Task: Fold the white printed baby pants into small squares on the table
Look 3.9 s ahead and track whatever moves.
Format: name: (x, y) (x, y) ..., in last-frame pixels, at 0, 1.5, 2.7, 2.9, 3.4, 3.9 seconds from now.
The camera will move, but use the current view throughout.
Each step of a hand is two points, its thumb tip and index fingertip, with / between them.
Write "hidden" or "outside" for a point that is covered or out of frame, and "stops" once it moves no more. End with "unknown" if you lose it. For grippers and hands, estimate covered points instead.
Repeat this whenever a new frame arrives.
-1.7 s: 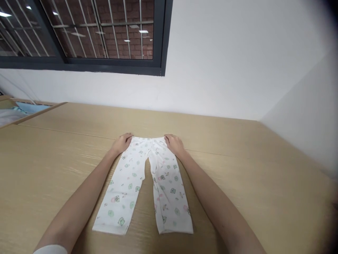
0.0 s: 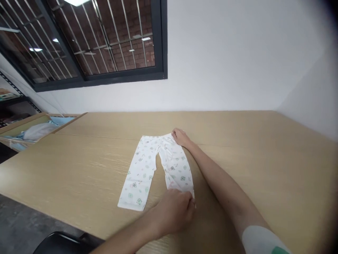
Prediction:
white printed baby pants: (160, 150) (138, 170) (138, 170) (149, 193) (150, 196) (153, 170)
left hand: (192, 201)/(191, 211) (143, 229)/(139, 210) outside/(152, 226) outside/(157, 252) (145, 249)/(156, 251) (143, 151)/(146, 152)
right hand: (173, 133)/(172, 135) (113, 223)/(105, 202) (145, 151)/(142, 142) (147, 186)/(143, 175) (173, 252)/(160, 249) (155, 150)/(152, 147)

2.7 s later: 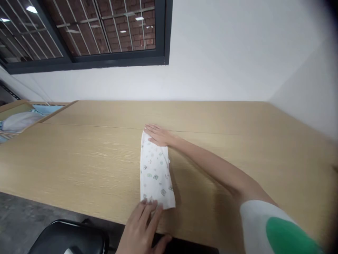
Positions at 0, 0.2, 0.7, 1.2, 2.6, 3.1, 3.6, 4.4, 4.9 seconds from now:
white printed baby pants: (155, 169) (157, 177) (160, 179) (156, 157) (156, 159) (156, 155) (153, 145) stops
left hand: (164, 229)/(162, 206) (157, 240)/(169, 227) (159, 225)/(170, 226) (147, 138)/(150, 139) (163, 184)/(159, 171) (146, 169)/(148, 168) unknown
right hand: (148, 139)/(144, 131) (155, 171)/(149, 161) (185, 226)/(173, 224) (159, 138)/(155, 135) (150, 147)/(144, 138) (171, 176)/(161, 162) (160, 140)/(161, 142) (147, 147)/(144, 137) (156, 148)/(154, 137)

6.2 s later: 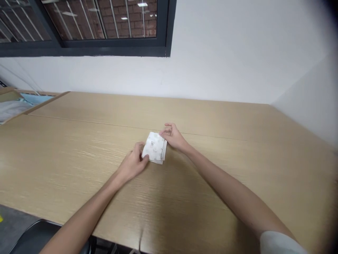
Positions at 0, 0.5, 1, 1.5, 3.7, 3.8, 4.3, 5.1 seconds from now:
white printed baby pants: (155, 147) (154, 145) (154, 145) (155, 147) (110, 223) (128, 208) (156, 155) (157, 142)
left hand: (147, 154)/(146, 145) (160, 171)/(163, 163) (160, 172)/(163, 157) (146, 150)/(144, 147) (24, 214)/(20, 203) (71, 182)/(68, 174) (136, 134)/(136, 133) (154, 130)/(154, 126)
right hand: (161, 132)/(165, 124) (146, 156)/(137, 149) (155, 146)/(149, 138) (159, 141)/(158, 129) (137, 192)/(141, 178) (159, 162)/(154, 159) (174, 130)/(170, 132) (176, 124)/(173, 123)

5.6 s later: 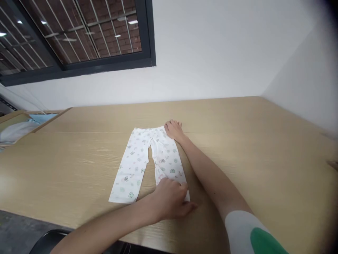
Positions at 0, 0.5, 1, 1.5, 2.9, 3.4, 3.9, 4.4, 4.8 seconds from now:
white printed baby pants: (151, 143) (151, 144) (151, 143) (138, 164) (132, 165) (132, 165) (135, 186) (125, 183) (137, 169)
left hand: (195, 205)/(181, 196) (183, 195)/(182, 200) (172, 193)/(178, 190) (128, 198)/(135, 197) (133, 218)/(132, 199) (133, 218)/(133, 200) outside/(143, 250) (129, 223)/(134, 216) (128, 150)/(131, 150)
right hand: (165, 125)/(166, 126) (166, 126)/(165, 126) (161, 121)/(161, 119) (144, 122)/(145, 118) (122, 169)/(118, 155) (135, 138)/(134, 130) (142, 224)/(138, 199) unknown

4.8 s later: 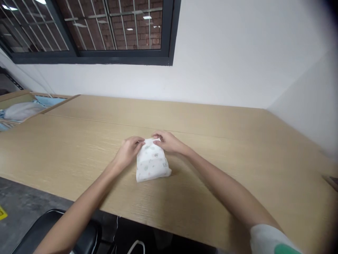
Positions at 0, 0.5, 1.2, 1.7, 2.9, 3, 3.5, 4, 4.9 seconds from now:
white printed baby pants: (152, 161) (152, 159) (152, 159) (150, 159) (150, 146) (150, 146) (150, 146) (150, 147) (157, 147)
left hand: (144, 142)/(145, 143) (160, 182)/(157, 169) (161, 194)/(158, 175) (141, 180)/(145, 174) (149, 148)/(149, 139) (150, 153)/(151, 140) (152, 155)/(142, 140) (150, 157)/(147, 143) (152, 154)/(151, 143)
right hand: (155, 142)/(150, 138) (145, 157)/(139, 147) (142, 157)/(135, 147) (152, 166)/(150, 158) (149, 143)/(145, 135) (146, 147)/(143, 137) (150, 151)/(151, 138) (153, 155)/(151, 142) (162, 135)/(164, 130)

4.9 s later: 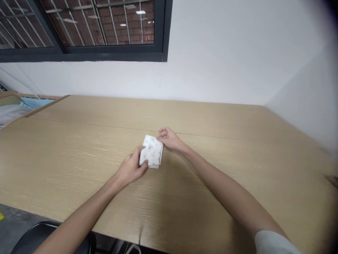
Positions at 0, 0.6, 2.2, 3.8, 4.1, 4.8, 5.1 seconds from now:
white printed baby pants: (152, 152) (152, 148) (153, 153) hidden outside (156, 155) (154, 146)
left hand: (146, 159)/(144, 147) (159, 178)/(161, 170) (145, 155)/(142, 158) unknown
right hand: (157, 137)/(159, 132) (138, 164)/(130, 156) (157, 140)/(158, 140) (93, 243)/(86, 242) (156, 186)/(144, 183) (174, 132)/(169, 132) (172, 128)/(168, 127)

